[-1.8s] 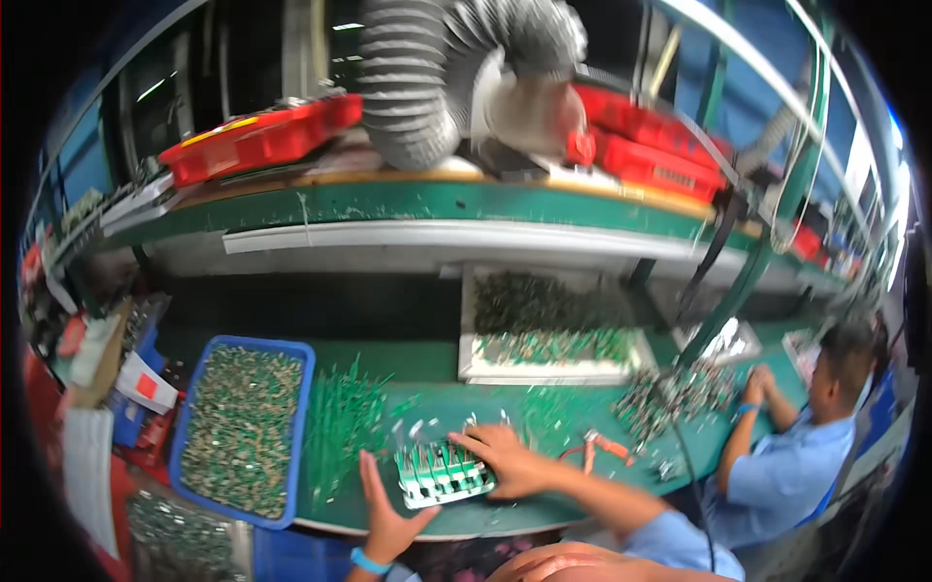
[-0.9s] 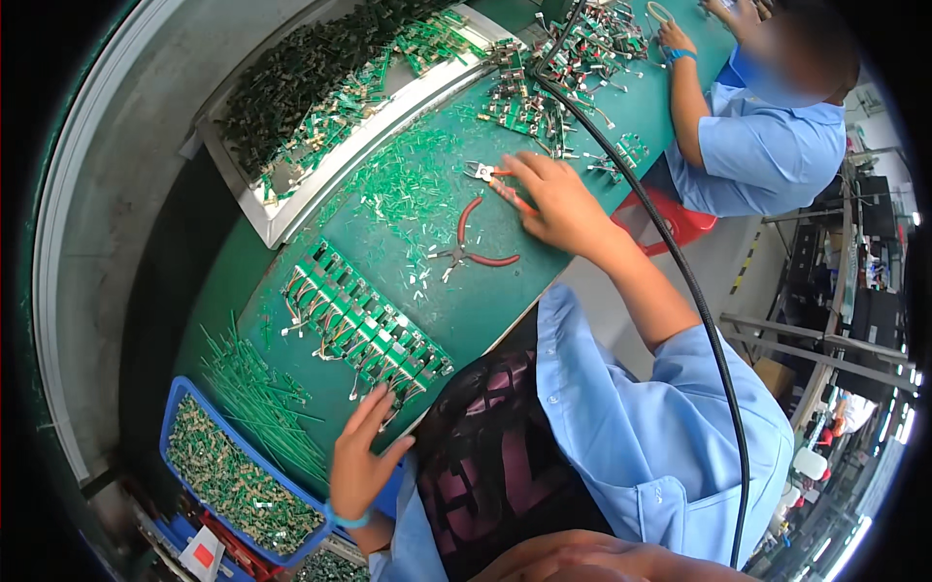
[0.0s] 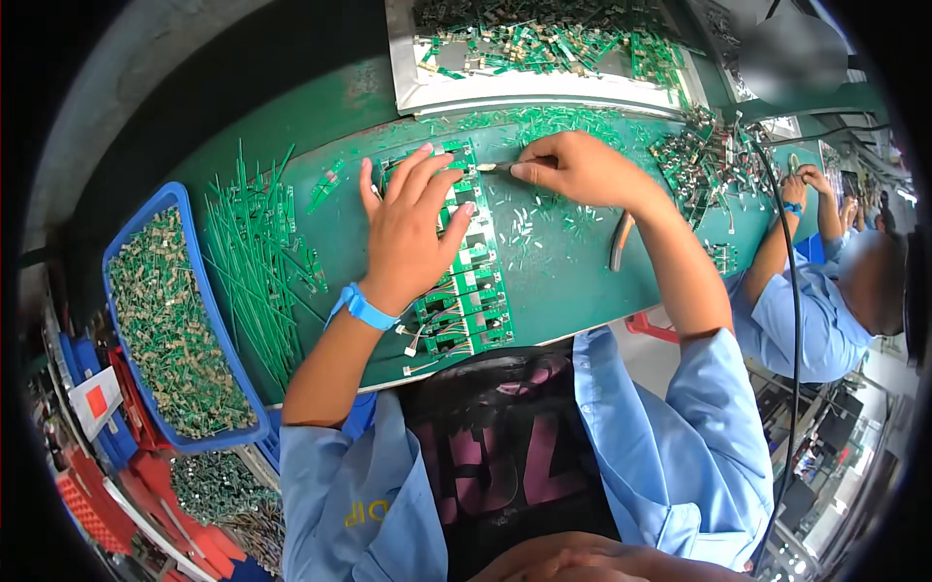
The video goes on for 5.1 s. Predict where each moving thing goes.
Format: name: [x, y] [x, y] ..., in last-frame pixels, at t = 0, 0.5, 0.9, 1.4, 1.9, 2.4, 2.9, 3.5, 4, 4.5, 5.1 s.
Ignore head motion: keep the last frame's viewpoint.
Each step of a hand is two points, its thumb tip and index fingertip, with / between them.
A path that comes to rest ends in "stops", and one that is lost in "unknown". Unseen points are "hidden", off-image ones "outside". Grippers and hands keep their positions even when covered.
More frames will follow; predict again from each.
red-handled pliers: [515, 169] [503, 159] [527, 185] [507, 207] [519, 249] [528, 282] [541, 301] [550, 313] [576, 245] stops
thin green circuit board edge strip: [494, 237] [494, 237] [494, 237] [494, 237] [494, 237] [494, 237] [494, 237] [494, 237] [494, 237] [493, 245] [491, 196]
left hand: [466, 209]/[457, 172] [469, 210]/[461, 177] [465, 208]/[460, 182] [463, 208]/[459, 191] [465, 247]/[455, 189] [466, 278]/[467, 187] [469, 302]/[476, 200] [483, 315]/[483, 209] [470, 243]/[459, 187] stops
right hand: [527, 171]/[536, 177] [509, 163]/[529, 175] [530, 175]/[555, 189] [522, 202]/[553, 214] [519, 254]/[539, 263] [538, 286]/[559, 293] [551, 302]/[567, 301] [566, 317]/[582, 309] [494, 246]/[508, 254] [497, 242]/[509, 250] [523, 216]/[529, 222]

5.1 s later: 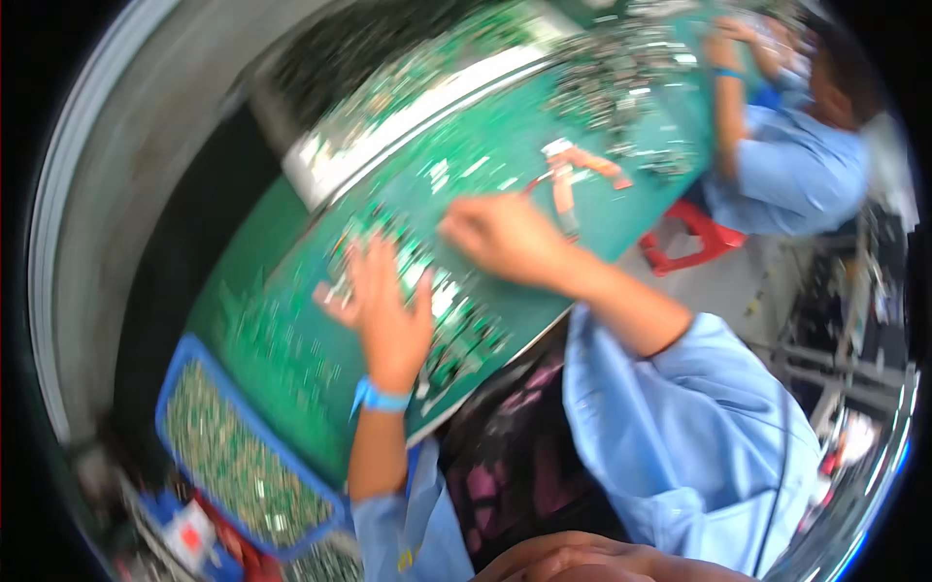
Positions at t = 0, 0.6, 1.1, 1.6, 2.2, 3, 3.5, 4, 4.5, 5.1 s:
thin green circuit board edge strip: [409, 241] [369, 200] [434, 189] hidden hidden hidden hidden hidden hidden hidden
bunch of small green circuit board offcuts: hidden hidden hidden hidden hidden [412, 245] [420, 235] [466, 225] [479, 287] [526, 310]
left hand: [427, 285]/[391, 244] [379, 254]/[369, 234] [324, 132]/[312, 118] [252, 335]/[249, 319] [428, 377]/[407, 332] [406, 260]/[383, 228] [406, 256]/[380, 224] [411, 260]/[382, 224] [453, 311]/[410, 242] [469, 326]/[416, 246]
right hand: [450, 240]/[460, 242] [429, 260]/[421, 263] [446, 231]/[437, 241] [412, 267]/[423, 254] [407, 228]/[424, 230] [420, 240]/[435, 251] [421, 242]/[439, 248] [446, 216]/[453, 225] [480, 296]/[492, 304] [517, 326]/[520, 326]

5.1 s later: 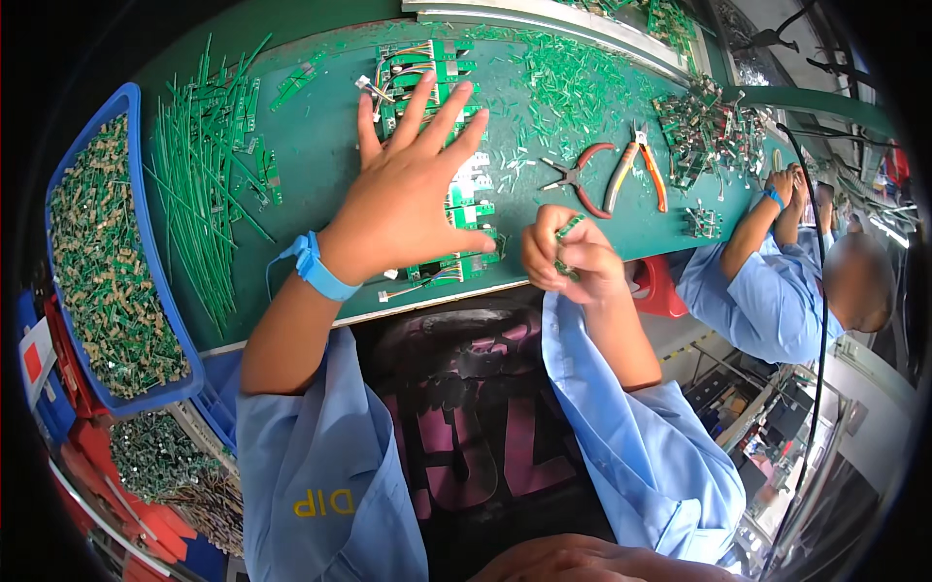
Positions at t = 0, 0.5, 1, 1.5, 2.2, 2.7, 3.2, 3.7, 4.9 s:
orange-handled cutters: [638, 151] [638, 151] [638, 151] [638, 151] [640, 75] [577, 139] [527, 73] [543, 83] [527, 170]
bunch of small green circuit board offcuts: [564, 247] [549, 225] hidden hidden hidden hidden hidden hidden hidden
left hand: [467, 225]/[485, 110] [465, 237]/[484, 121] [480, 235]/[487, 121] [457, 151]/[439, 75] [466, 134]/[443, 67] [455, 127]/[443, 70] [452, 127]/[444, 85] unknown
right hand: [543, 257]/[545, 259] [518, 236]/[521, 240] outside [595, 192]/[645, 163] [642, 134]/[632, 88] [575, 175]/[554, 161] [565, 91]/[570, 76] [574, 113]/[582, 100] [559, 174]/[569, 164]

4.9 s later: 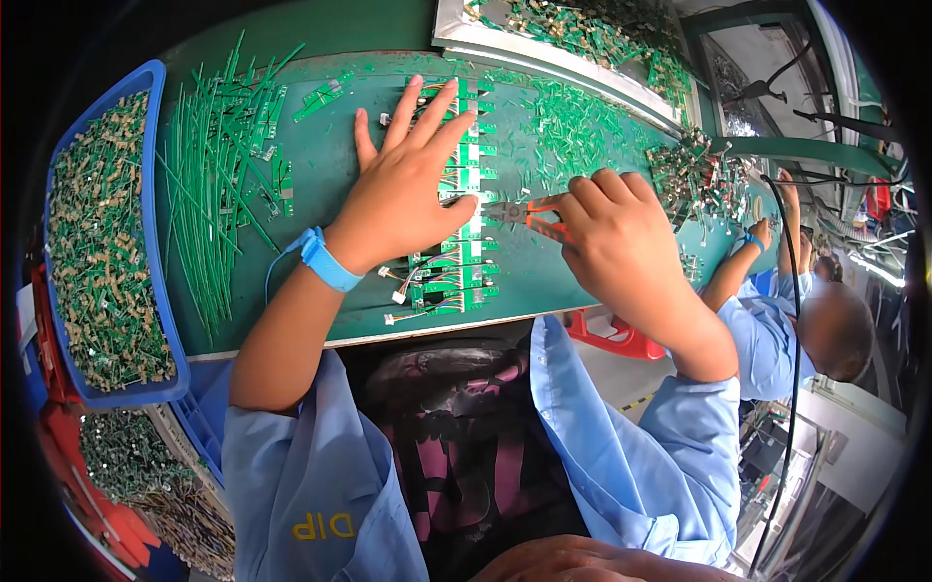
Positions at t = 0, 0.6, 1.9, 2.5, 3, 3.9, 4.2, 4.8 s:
orange-handled cutters: [536, 214] [538, 265] [527, 306] [556, 276] [556, 275] [514, 174] [497, 174] [504, 217]
left hand: [465, 187]/[469, 121] [458, 242]/[493, 155] [475, 272]/[511, 172] [462, 275]/[496, 173] [473, 296]/[483, 292] [463, 173]/[466, 119] [467, 176]/[468, 137] [472, 178]/[473, 168]
right hand: [563, 220]/[573, 211] [577, 271]/[572, 256] [555, 319]/[558, 308] [590, 307]/[597, 285] [567, 307]/[577, 298] [511, 205]/[498, 215] [494, 193]/[485, 206] [500, 239]/[489, 240]

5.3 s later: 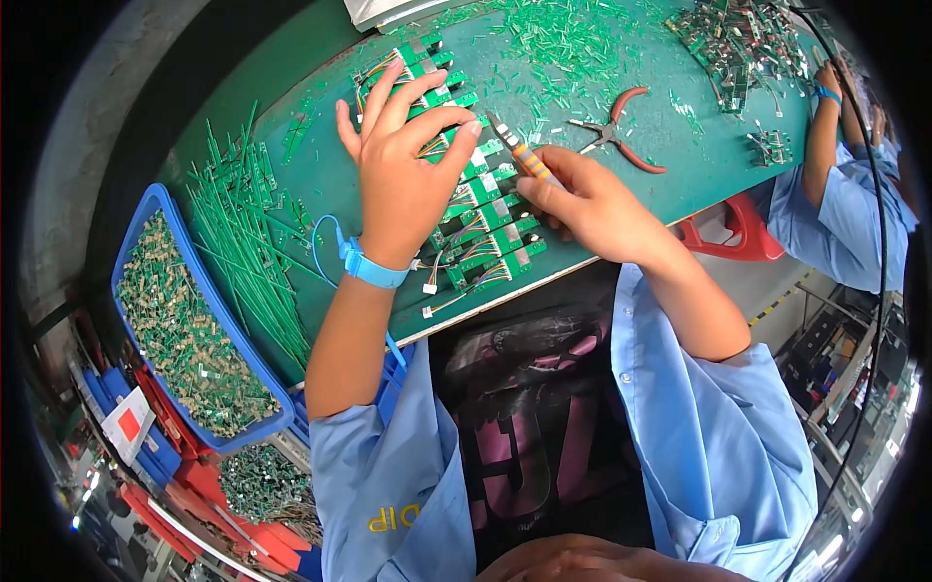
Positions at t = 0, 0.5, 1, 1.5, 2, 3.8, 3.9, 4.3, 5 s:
green circuit board panel with wires: [463, 175] [463, 175] [463, 175] [463, 175] [463, 175] [463, 175] [463, 175] [437, 209] [492, 194]
orange-handled cutters: [524, 154] [548, 208] [548, 210] [565, 257] [565, 256] [665, 113] stops
left hand: [476, 129]/[472, 130] [486, 162]/[474, 133] [486, 172]/[472, 130] [504, 218]/[502, 123] unknown
right hand: [527, 190]/[523, 187] [547, 229]/[544, 238] [546, 238]/[547, 237] [566, 282]/[560, 282] [567, 281]/[566, 275] [674, 147]/[686, 110] [672, 143]/[683, 106] [523, 282]/[524, 223] [458, 49]/[463, 32]

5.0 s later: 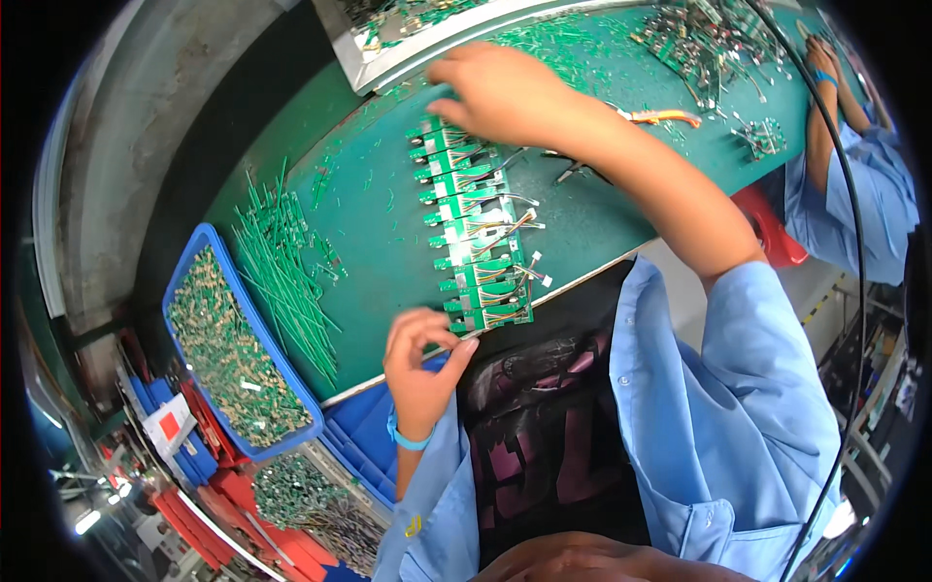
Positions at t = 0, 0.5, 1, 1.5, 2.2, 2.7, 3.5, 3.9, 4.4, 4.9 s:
green circuit board panel with wires: [476, 226] [458, 221] [457, 204] stops
red-handled pliers: [584, 162] [584, 162] [584, 162] [584, 162] [584, 162] [584, 162] [576, 156] [506, 77] [515, 78] [496, 97]
left hand: [477, 354]/[461, 317] [498, 328]/[460, 278] [519, 313]/[473, 217] [516, 305]/[463, 222] [389, 302]/[372, 265] [445, 131]/[439, 83] [471, 242]/[451, 133] [492, 219]/[453, 127] [495, 160]/[454, 109] [488, 169]/[436, 125]
right hand: [439, 102]/[443, 86] [455, 113]/[453, 70] [487, 172]/[492, 122] [503, 172]/[510, 117] [377, 199]/[354, 144] [410, 279]/[403, 261] [621, 169]/[572, 129] [530, 97]/[545, 93] [522, 80]/[545, 94] [501, 97]/[532, 109]

